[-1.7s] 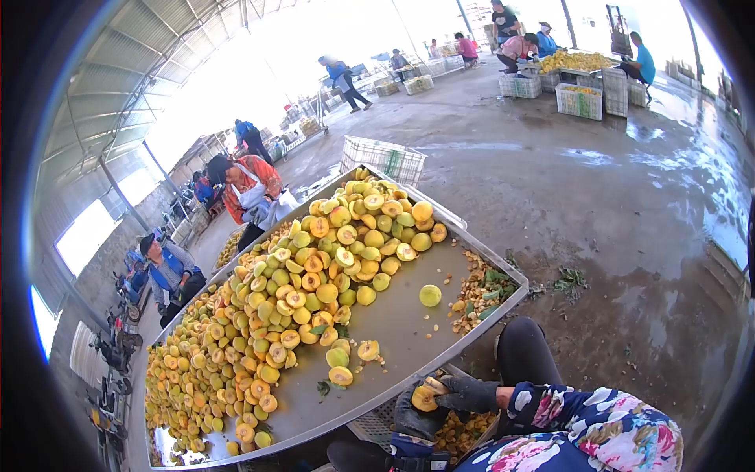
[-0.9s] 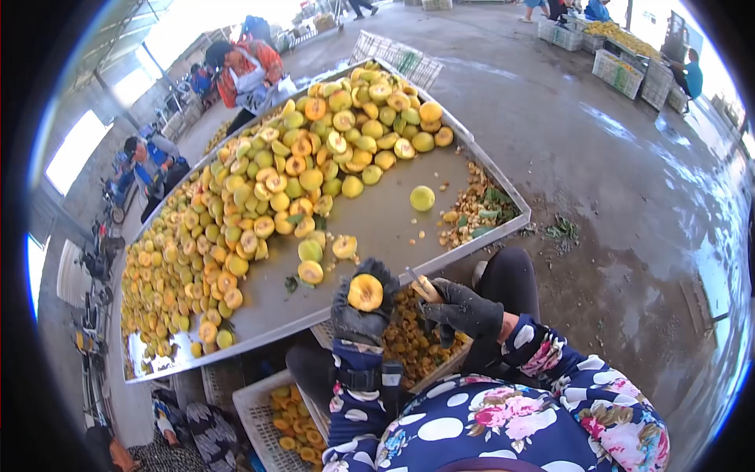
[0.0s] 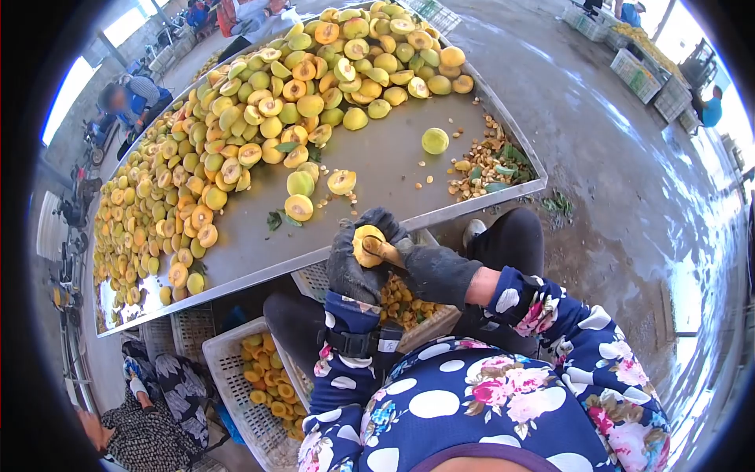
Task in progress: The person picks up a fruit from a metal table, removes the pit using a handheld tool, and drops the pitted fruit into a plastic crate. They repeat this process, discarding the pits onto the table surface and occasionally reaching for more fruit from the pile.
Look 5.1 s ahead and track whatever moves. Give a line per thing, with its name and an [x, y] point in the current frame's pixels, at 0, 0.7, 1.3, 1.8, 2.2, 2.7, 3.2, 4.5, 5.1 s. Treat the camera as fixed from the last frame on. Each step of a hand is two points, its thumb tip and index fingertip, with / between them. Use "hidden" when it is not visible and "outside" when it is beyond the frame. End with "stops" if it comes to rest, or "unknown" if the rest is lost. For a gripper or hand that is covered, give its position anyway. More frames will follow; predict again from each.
wooden-handled pitting tool: [387, 253] [391, 271] [384, 270] [409, 269] [410, 309] [414, 303] [411, 255] [404, 220] [388, 275]
orange-yellow peach half: [368, 245] [379, 264] [372, 249] [371, 264] hidden hidden hidden hidden hidden
yellow peach half: [341, 182] [341, 182] [341, 182] [341, 182] [341, 182] [346, 185] [332, 219] [366, 267] [366, 267]
left hand: [343, 227]/[376, 216] [391, 262]/[395, 245] [347, 231]/[376, 221] [372, 254]/[368, 242] [233, 333]/[228, 329] [333, 183]/[327, 178] [308, 198]/[342, 186] [350, 250]/[373, 235] [335, 251]/[360, 228]
right hand: [393, 266]/[395, 258] [405, 281]/[400, 277] [393, 292]/[387, 296] [416, 291]/[409, 297] [420, 319]/[413, 309] [424, 316]/[422, 306] [418, 284]/[414, 271] [406, 262]/[400, 242] [398, 303]/[398, 285]

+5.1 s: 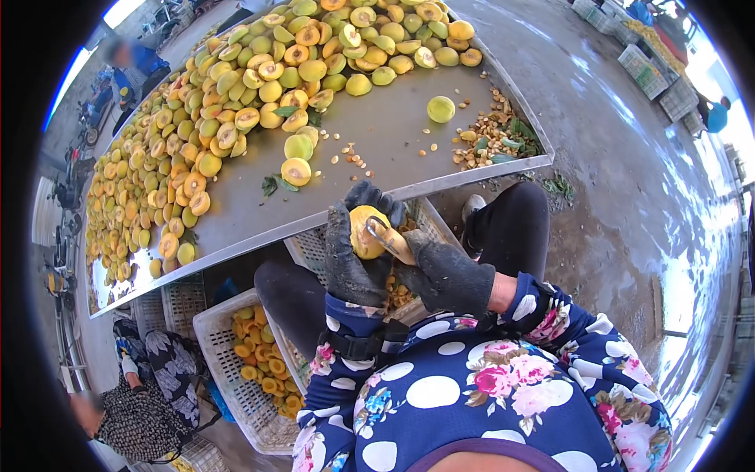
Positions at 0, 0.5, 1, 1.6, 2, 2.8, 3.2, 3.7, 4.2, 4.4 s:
wooden-handled pitting tool: [390, 241] [386, 245] [380, 248] [375, 252] [377, 258] [378, 264] [376, 252] [401, 251] [408, 260] [412, 264]
yellow peach half: [367, 231] [369, 235] [366, 237] [363, 236] [365, 246] [371, 250] [369, 237] [273, 291] hidden hidden
left hand: [334, 213]/[362, 189] [339, 216]/[360, 195] [355, 217]/[367, 204] [355, 226]/[364, 212] [360, 227]/[379, 223] [364, 229]/[385, 226] [347, 223]/[371, 209] [254, 275]/[261, 258] [256, 223]/[253, 207] [307, 165]/[300, 163]
right hand: [399, 270]/[401, 252] [397, 277]/[387, 256] [387, 267]/[382, 252] [383, 281]/[378, 264] [394, 287]/[385, 278] [388, 291]/[388, 290] [388, 272]/[382, 280] [415, 276]/[411, 270] [428, 286]/[417, 279] [425, 278]/[421, 269]

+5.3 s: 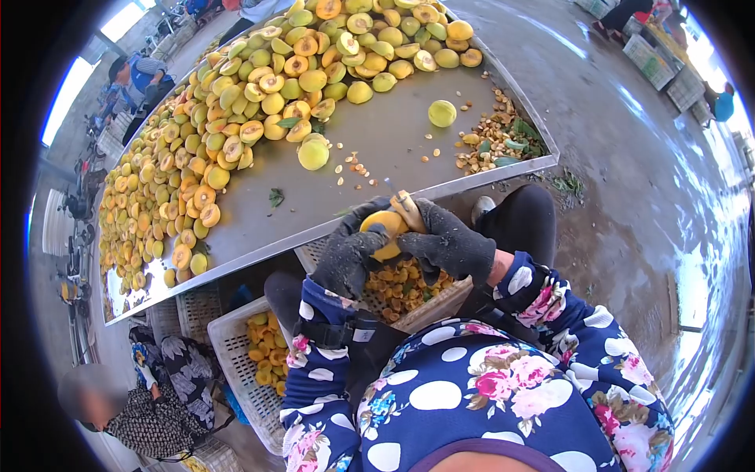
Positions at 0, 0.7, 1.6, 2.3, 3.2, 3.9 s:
wooden-handled pitting tool: [408, 211] [392, 242] [397, 255] [387, 254] [377, 260] [378, 264]
yellow peach half: [382, 234] [372, 240] [377, 247] [376, 242] [367, 242] [372, 251]
left hand: [378, 230]/[382, 213] [340, 223]/[371, 205] [379, 233]/[384, 218] [377, 238]/[379, 227] [356, 236]/[360, 226] [368, 246]/[370, 240]
right hand: [405, 242]/[397, 224] [407, 266]/[407, 246] [410, 282]/[401, 259] [402, 285]/[394, 256] [386, 289]/[384, 276] [389, 289]/[386, 280]

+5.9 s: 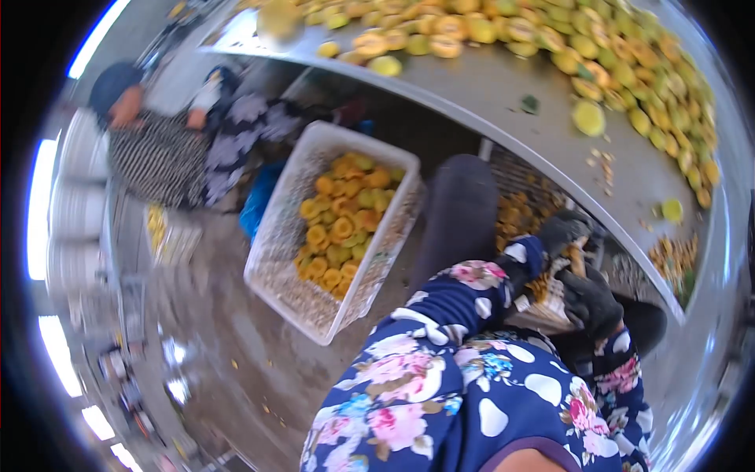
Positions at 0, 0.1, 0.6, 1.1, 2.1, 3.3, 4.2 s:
wooden-handled pitting tool: [577, 260] [574, 255] hidden hidden [590, 261] [610, 270] [593, 249]
pale green peach half: [589, 118] [589, 118] [589, 118] [589, 118] [613, 129] [570, 246] [553, 268]
left hand: [579, 230]/[584, 226] [582, 224]/[586, 220] [548, 205]/[546, 204] [437, 215]/[449, 193] [628, 111]/[628, 122] [587, 245]/[594, 234] [572, 242]/[576, 240]
right hand: [569, 280]/[562, 278] [572, 272]/[562, 272] [537, 264]/[538, 251] [542, 316]/[544, 305] [591, 282]/[580, 268] [596, 290]/[585, 281] [580, 270]/[579, 252]

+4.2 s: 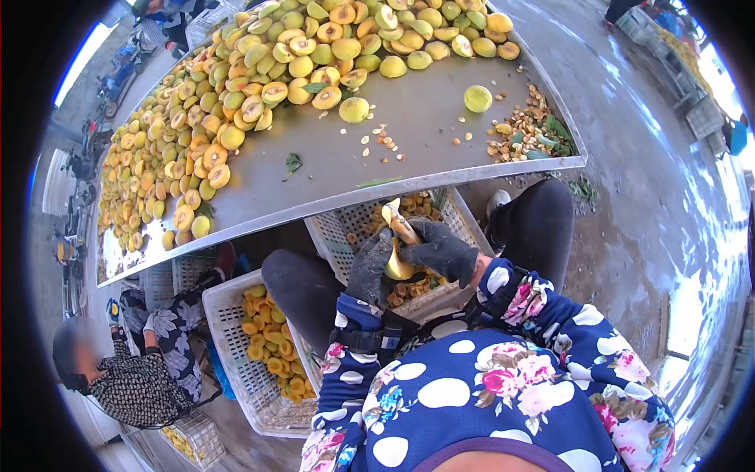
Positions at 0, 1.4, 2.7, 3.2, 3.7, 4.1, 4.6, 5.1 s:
wooden-handled pitting tool: [401, 225] [404, 252] [373, 255] [383, 269] [380, 272] [383, 275] [390, 278] [378, 266]
pale green peach half: [398, 264] [362, 253] [364, 257] [370, 267] [372, 266] [375, 270] [380, 273] [374, 254]
left hand: [382, 237]/[395, 226] [344, 241]/[371, 225] [360, 244]/[366, 235] [378, 256]/[380, 244] [369, 255]/[375, 247] [368, 250]/[386, 244] [375, 248]/[401, 248] [364, 238]/[371, 229]
right hand: [401, 255]/[393, 240] [406, 280]/[396, 261] [392, 278]/[388, 266] [397, 293]/[399, 281] [394, 298]/[392, 293] [398, 300]/[398, 295] [406, 297]/[410, 303] [388, 285]/[380, 291]

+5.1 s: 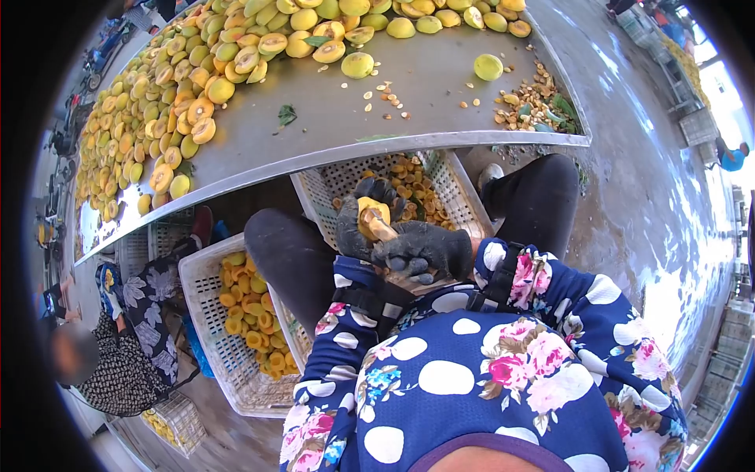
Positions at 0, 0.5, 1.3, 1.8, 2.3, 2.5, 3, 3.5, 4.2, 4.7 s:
wooden-handled pitting tool: [380, 227] hidden hidden [429, 163] [407, 166] [401, 167] [388, 181] [382, 182] [375, 186] [384, 191]
pale green peach half: [372, 216] [294, 248] hidden hidden hidden hidden hidden hidden hidden hidden
golden peach half: [329, 51] [329, 51] [331, 52] [341, 98] [371, 161] [375, 162] [376, 164] [369, 166] [366, 167] [373, 174]
left hand: [359, 199]/[367, 190] [272, 232]/[278, 216] [328, 59]/[323, 57] [334, 87]/[352, 78] [328, 139]/[372, 116] [330, 142]/[374, 119] [367, 143]/[377, 130] [364, 148]/[371, 138] [340, 151]/[363, 138] [364, 159]/[371, 143]
right hand: [391, 248]/[381, 255] [454, 258]/[451, 256] [431, 237]/[430, 232] [438, 196]/[427, 179] [415, 201]/[415, 175] [417, 204]/[415, 176] [400, 214]/[398, 192] [392, 202]/[388, 202] [381, 220]/[381, 224] [395, 217]/[382, 216]

